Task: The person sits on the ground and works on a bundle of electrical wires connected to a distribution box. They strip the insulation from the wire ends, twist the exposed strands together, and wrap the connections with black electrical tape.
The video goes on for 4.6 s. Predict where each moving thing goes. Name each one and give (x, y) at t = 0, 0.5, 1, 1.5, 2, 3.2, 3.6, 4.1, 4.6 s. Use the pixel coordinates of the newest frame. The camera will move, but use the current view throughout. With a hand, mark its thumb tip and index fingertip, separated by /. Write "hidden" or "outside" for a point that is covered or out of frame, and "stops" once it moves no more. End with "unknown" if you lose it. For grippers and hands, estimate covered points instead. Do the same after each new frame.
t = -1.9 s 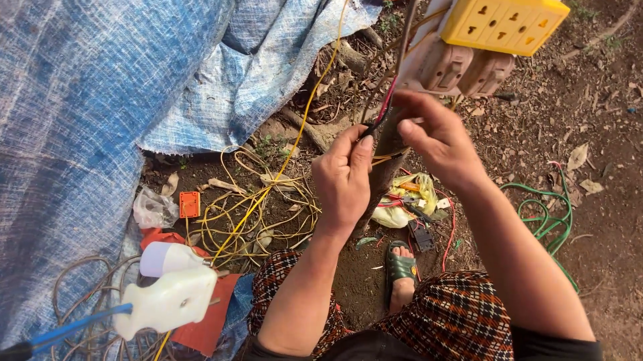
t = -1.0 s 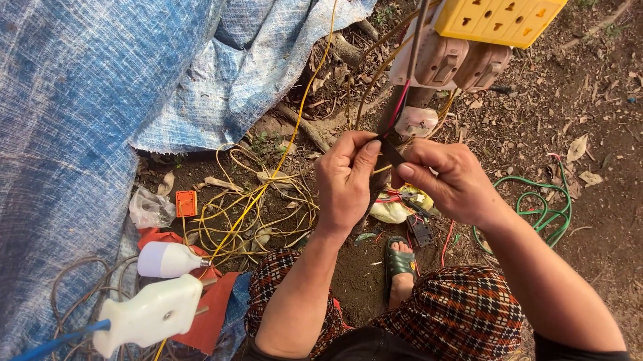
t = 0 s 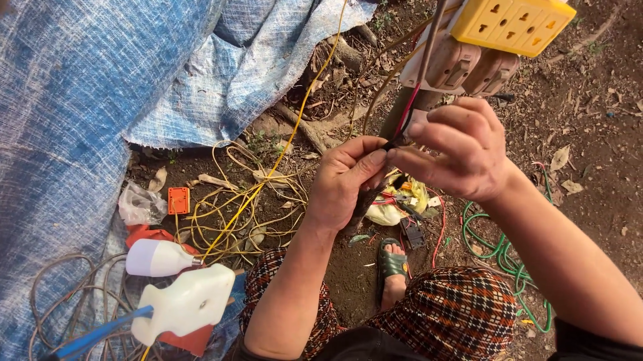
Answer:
grey cable with red and black wires: (407, 112) (424, 107) (414, 101) (439, 70) (455, 22) (407, 112) (414, 114) (436, 120) (440, 121)
black electrical tape strip: (396, 142) (394, 145) (391, 148) (382, 157) (371, 125) (385, 145) (391, 154) (411, 165) (413, 169)
left hand: (384, 152)/(395, 152) (394, 161)/(398, 156) (387, 158)/(391, 153) (398, 159)/(399, 161) (388, 146)/(374, 139) (379, 146)/(386, 137) (387, 146)/(394, 144) (397, 162)/(408, 156) (405, 165)/(413, 162)
right hand: (397, 144)/(396, 152) (395, 151)/(385, 152) (399, 154)/(396, 149) (385, 147)/(386, 135) (386, 97)/(377, 86) (383, 158)/(384, 161) (388, 165)/(385, 174) (404, 173)/(404, 187) (407, 181)/(409, 199)

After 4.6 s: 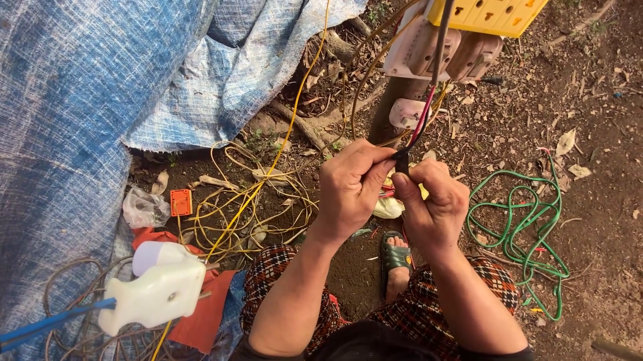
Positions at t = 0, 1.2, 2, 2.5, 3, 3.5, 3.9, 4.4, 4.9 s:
grey cable with red and black wires: (425, 111) (416, 88) (419, 72) (418, 58) (375, 98) (371, 100) (375, 95) (383, 104) (398, 106)
black electrical tape strip: (402, 161) hidden (367, 125) (365, 124) (355, 133) (352, 136) (359, 135) (364, 142) (380, 146)
left hand: (392, 158)/(401, 155) (381, 154)/(384, 147) (376, 139)/(374, 138) (372, 136)/(368, 129) (355, 148)/(357, 139) (356, 146)/(356, 139) (352, 134)/(355, 126) (365, 149)/(369, 143) (372, 150)/(381, 141)
right hand: (397, 174)/(400, 192) (371, 147)/(367, 143) (383, 122)/(381, 119) (386, 120)/(385, 95) (367, 120)/(343, 106) (355, 127)/(355, 130) (369, 142)/(369, 143) (371, 147)/(365, 150) (386, 150)/(391, 156)

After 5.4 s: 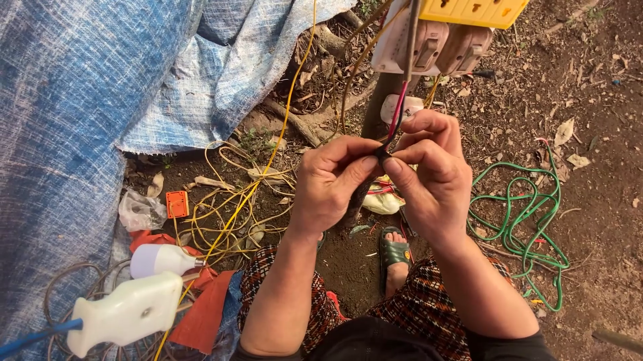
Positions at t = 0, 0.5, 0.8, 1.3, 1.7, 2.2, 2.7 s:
grey cable with red and black wires: (399, 108) (387, 106) (392, 106) (391, 101) (397, 102) (390, 102) (383, 100)
black electrical tape strip: (382, 154) (376, 157) (373, 151) (381, 146) (382, 144) (377, 143) (370, 141)
left hand: (374, 163)/(383, 153) (366, 159)/(375, 151) (371, 160)/(379, 148) (371, 155)/(377, 137) (374, 158)/(384, 147) (375, 153)/(378, 150) (371, 152)/(374, 146)
right hand: (384, 159)/(390, 163) (388, 148)/(389, 143) (381, 146)/(380, 154) (400, 144)/(405, 131) (386, 137)/(387, 142) (387, 135)/(383, 146) (385, 136)/(379, 136)

